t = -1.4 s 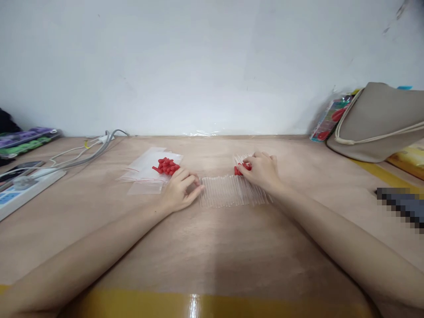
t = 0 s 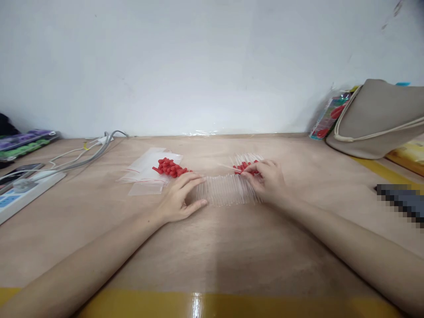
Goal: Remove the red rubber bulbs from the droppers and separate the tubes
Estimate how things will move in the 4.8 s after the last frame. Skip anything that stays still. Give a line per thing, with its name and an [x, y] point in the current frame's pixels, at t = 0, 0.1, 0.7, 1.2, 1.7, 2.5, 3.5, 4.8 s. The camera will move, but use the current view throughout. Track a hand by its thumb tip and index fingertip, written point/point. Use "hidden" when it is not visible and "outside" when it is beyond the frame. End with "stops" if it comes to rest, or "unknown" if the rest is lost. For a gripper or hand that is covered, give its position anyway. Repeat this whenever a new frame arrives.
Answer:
red rubber bulb: [249, 172] [248, 185] [234, 204] [235, 206] [285, 173] [274, 176] hidden [274, 176]
clear dropper tube: [231, 168] [224, 182] [224, 204] [222, 206] [199, 174] hidden hidden hidden
red rubber bulb: hidden hidden hidden hidden hidden hidden [259, 160] [227, 205]
left hand: [204, 200]/[209, 182] [206, 196]/[211, 181] [218, 205]/[219, 204] [209, 203]/[212, 202] [189, 182]/[197, 178] [202, 203]/[206, 187] [200, 197]/[207, 189] [219, 201]/[223, 199]
right hand: [245, 172]/[246, 174] [245, 185]/[247, 186] [236, 206]/[234, 204] [243, 209]/[235, 205] [281, 174]/[281, 167] [275, 172]/[274, 174] [260, 159]/[260, 163] [229, 205]/[222, 198]

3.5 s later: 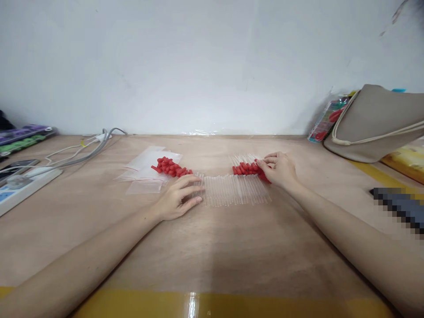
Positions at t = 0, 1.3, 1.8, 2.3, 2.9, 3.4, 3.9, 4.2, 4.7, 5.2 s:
red rubber bulb: [258, 162] [226, 206] hidden hidden [281, 174] [273, 176] hidden hidden hidden hidden
clear dropper tube: hidden [220, 204] [221, 205] [222, 208] [193, 173] hidden hidden hidden hidden hidden
red rubber bulb: hidden hidden hidden hidden hidden hidden hidden [248, 165] [247, 171] [233, 197]
clear dropper tube: hidden hidden hidden hidden hidden hidden hidden hidden [230, 166] [220, 196]
left hand: [199, 197]/[206, 189] [218, 201]/[222, 199] [218, 206]/[220, 204] [215, 209]/[220, 207] [189, 178]/[197, 172] [201, 194]/[203, 183] [205, 208]/[208, 184] [203, 204]/[207, 186] [201, 190]/[208, 173] [214, 197]/[218, 194]
right hand: [259, 160]/[259, 164] [228, 205]/[221, 198] [230, 209]/[223, 202] [239, 214]/[226, 206] [268, 173]/[271, 172] [270, 176]/[273, 177] [250, 166]/[254, 168] [242, 163]/[246, 172] [248, 171]/[244, 170] [232, 199]/[227, 191]

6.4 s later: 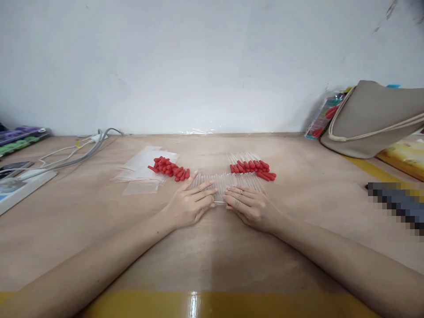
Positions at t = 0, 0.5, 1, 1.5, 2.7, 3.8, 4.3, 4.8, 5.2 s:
red rubber bulb: [227, 204] [269, 167] [272, 171] hidden hidden hidden hidden hidden hidden
clear dropper tube: [219, 203] [192, 171] hidden hidden hidden hidden hidden hidden hidden
red rubber bulb: hidden hidden hidden hidden [224, 192] [223, 205] [252, 185] [277, 160] [270, 172]
clear dropper tube: hidden hidden hidden hidden [211, 191] [218, 202] [200, 185] [200, 172] hidden
left hand: [212, 203]/[214, 202] [186, 178]/[192, 172] [194, 187]/[197, 183] [197, 193]/[198, 183] [206, 191]/[214, 184] [212, 202]/[215, 200] [195, 189]/[199, 185] [190, 181]/[198, 176] [200, 188]/[203, 187]
right hand: [234, 206]/[224, 201] [266, 170]/[268, 165] [269, 172]/[268, 172] [268, 168]/[269, 170] [231, 194]/[228, 192] [226, 206]/[220, 200] [252, 186]/[245, 179] [275, 162]/[275, 161] [271, 171]/[270, 171]

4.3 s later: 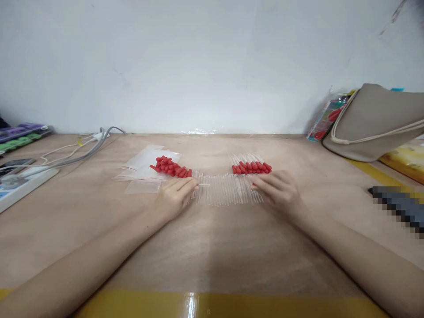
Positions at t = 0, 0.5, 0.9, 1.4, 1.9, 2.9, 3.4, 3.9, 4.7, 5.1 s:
red rubber bulb: [254, 185] [280, 161] [272, 173] hidden hidden hidden hidden hidden hidden hidden
clear dropper tube: [203, 185] [202, 172] hidden hidden hidden hidden hidden hidden hidden hidden
red rubber bulb: hidden hidden hidden hidden [269, 160] [225, 196] [226, 200] [263, 168] [269, 176] hidden
clear dropper tube: hidden hidden hidden hidden [259, 154] [218, 193] [219, 198] [203, 172] hidden hidden
left hand: [197, 189]/[202, 185] [192, 180]/[200, 176] [202, 187]/[205, 187] [207, 192]/[207, 188] [205, 199]/[210, 183] [212, 196]/[218, 191] [214, 198]/[218, 195] [195, 181]/[201, 172] [209, 192]/[211, 183] [209, 192]/[210, 186]
right hand: [254, 187]/[248, 180] [277, 163]/[278, 162] [273, 172]/[272, 172] [272, 166]/[274, 168] [270, 160]/[270, 163] [225, 202]/[220, 192] [229, 202]/[223, 197] [263, 170]/[259, 165] [264, 174]/[268, 177] [271, 166]/[272, 167]

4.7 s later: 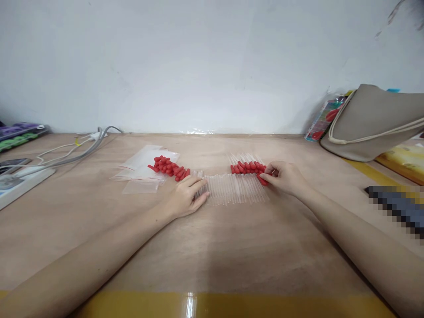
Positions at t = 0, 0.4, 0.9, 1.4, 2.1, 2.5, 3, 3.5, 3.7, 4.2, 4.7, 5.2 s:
red rubber bulb: hidden hidden hidden [269, 165] [227, 191] [223, 194] [228, 194] [233, 194] [236, 194] [282, 161] [272, 172] hidden
clear dropper tube: hidden hidden hidden [263, 158] [217, 190] [217, 192] [219, 195] [221, 198] [220, 196] [203, 175] hidden hidden
left hand: [207, 193]/[209, 184] [207, 193]/[208, 186] [206, 192]/[208, 187] [205, 192]/[207, 187] [211, 191]/[217, 184] [213, 194]/[216, 189] [214, 196]/[216, 196] [216, 201]/[218, 200] [208, 196]/[213, 195] [200, 180]/[208, 176] [213, 199]/[212, 190] [209, 204]/[218, 186]
right hand: [262, 174]/[267, 177] [269, 166]/[270, 167] [265, 166]/[272, 173] [268, 162]/[270, 168] [232, 193]/[233, 195] [224, 196]/[219, 191] [230, 200]/[223, 195] [241, 206]/[228, 202] [245, 201]/[235, 199] [277, 162]/[277, 161] [268, 170]/[273, 172] [268, 168]/[273, 172]

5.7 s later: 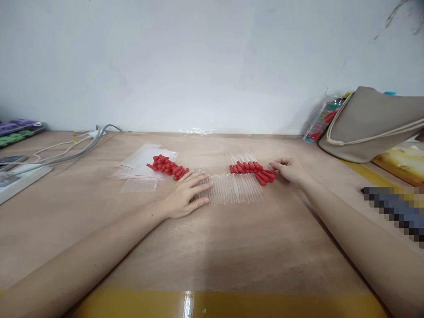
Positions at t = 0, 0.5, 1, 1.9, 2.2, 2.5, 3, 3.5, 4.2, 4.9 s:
red rubber bulb: hidden hidden hidden [264, 159] [254, 167] [224, 193] [224, 200] [222, 207] [256, 179] [279, 160]
clear dropper tube: hidden hidden hidden [253, 153] [239, 163] [210, 190] [217, 197] [218, 204] [219, 206] [210, 172]
left hand: [207, 199]/[214, 184] [206, 197]/[214, 184] [206, 198]/[213, 186] [206, 198]/[213, 186] [203, 185]/[212, 172] [207, 190]/[213, 187] [213, 198]/[217, 194] [214, 205]/[219, 203] [212, 207]/[216, 205] [198, 181]/[207, 176]
right hand: [268, 163]/[271, 168] [262, 166]/[263, 167] [259, 168]/[262, 167] [269, 159]/[267, 159] [251, 167]/[250, 167] [232, 191]/[231, 194] [220, 202]/[214, 193] [224, 209]/[218, 202] [233, 209]/[222, 204] [273, 163]/[274, 162]

